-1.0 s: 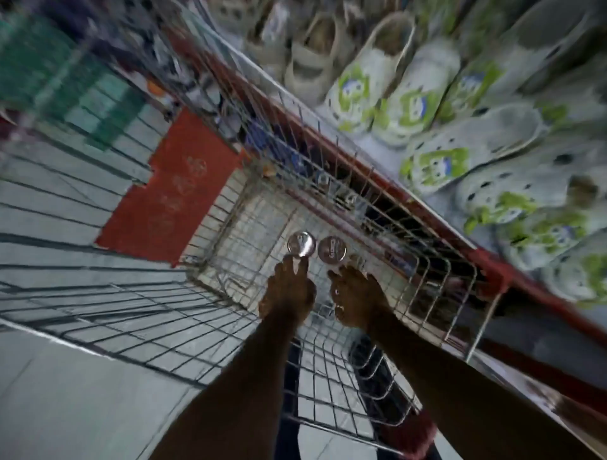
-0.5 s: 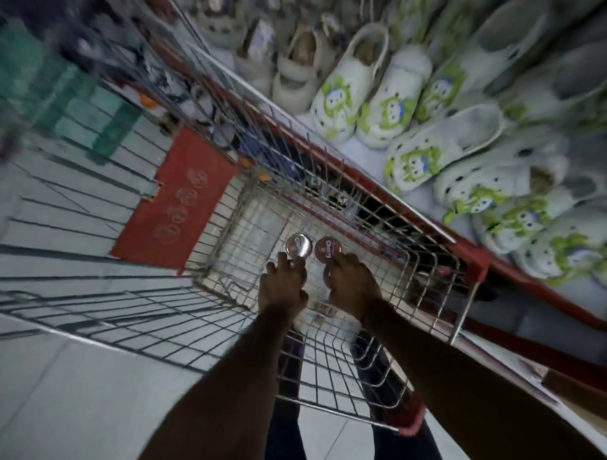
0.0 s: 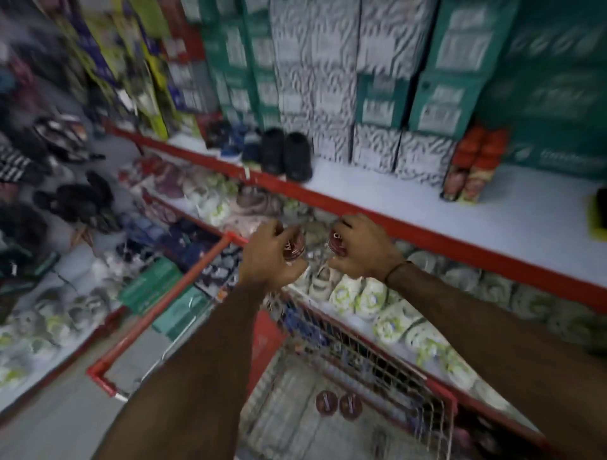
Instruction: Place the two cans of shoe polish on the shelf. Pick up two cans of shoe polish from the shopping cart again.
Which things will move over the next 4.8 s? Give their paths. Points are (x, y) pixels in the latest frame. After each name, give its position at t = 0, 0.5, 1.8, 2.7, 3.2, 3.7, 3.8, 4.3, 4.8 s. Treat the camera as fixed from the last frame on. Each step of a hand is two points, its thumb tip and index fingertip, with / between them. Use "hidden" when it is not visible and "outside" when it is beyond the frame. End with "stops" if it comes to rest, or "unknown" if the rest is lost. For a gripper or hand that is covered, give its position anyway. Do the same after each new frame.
round maroon shoe polish tin: (293, 245) (463, 212) (527, 187) (520, 186) stops
round maroon shoe polish tin: (338, 242) (530, 210) (564, 189) hidden hidden hidden hidden (566, 193) (566, 193)
round maroon shoe polish tin: (326, 403) (326, 403) (326, 403) (326, 403) (330, 399) (290, 354) (277, 316) (373, 195) (514, 225)
round maroon shoe polish tin: (350, 406) (350, 406) (350, 406) (350, 406) (334, 381) (316, 353) (305, 315) (420, 200) (549, 235)
left hand: (302, 259)/(296, 230) (483, 233)/(472, 203) (532, 193)/(554, 176) (332, 350)/(327, 340) (328, 407)/(332, 388) (292, 361)/(288, 336) (284, 327)/(278, 302) (400, 212)/(382, 187) (528, 232)/(534, 220)
right hand: (328, 261)/(336, 229) (521, 225)/(548, 204) (575, 197)/(576, 182) (347, 347)/(350, 341) (355, 407)/(345, 392) (311, 358)/(317, 350) (300, 325)/(306, 316) (422, 214)/(448, 195) (554, 234)/(564, 234)

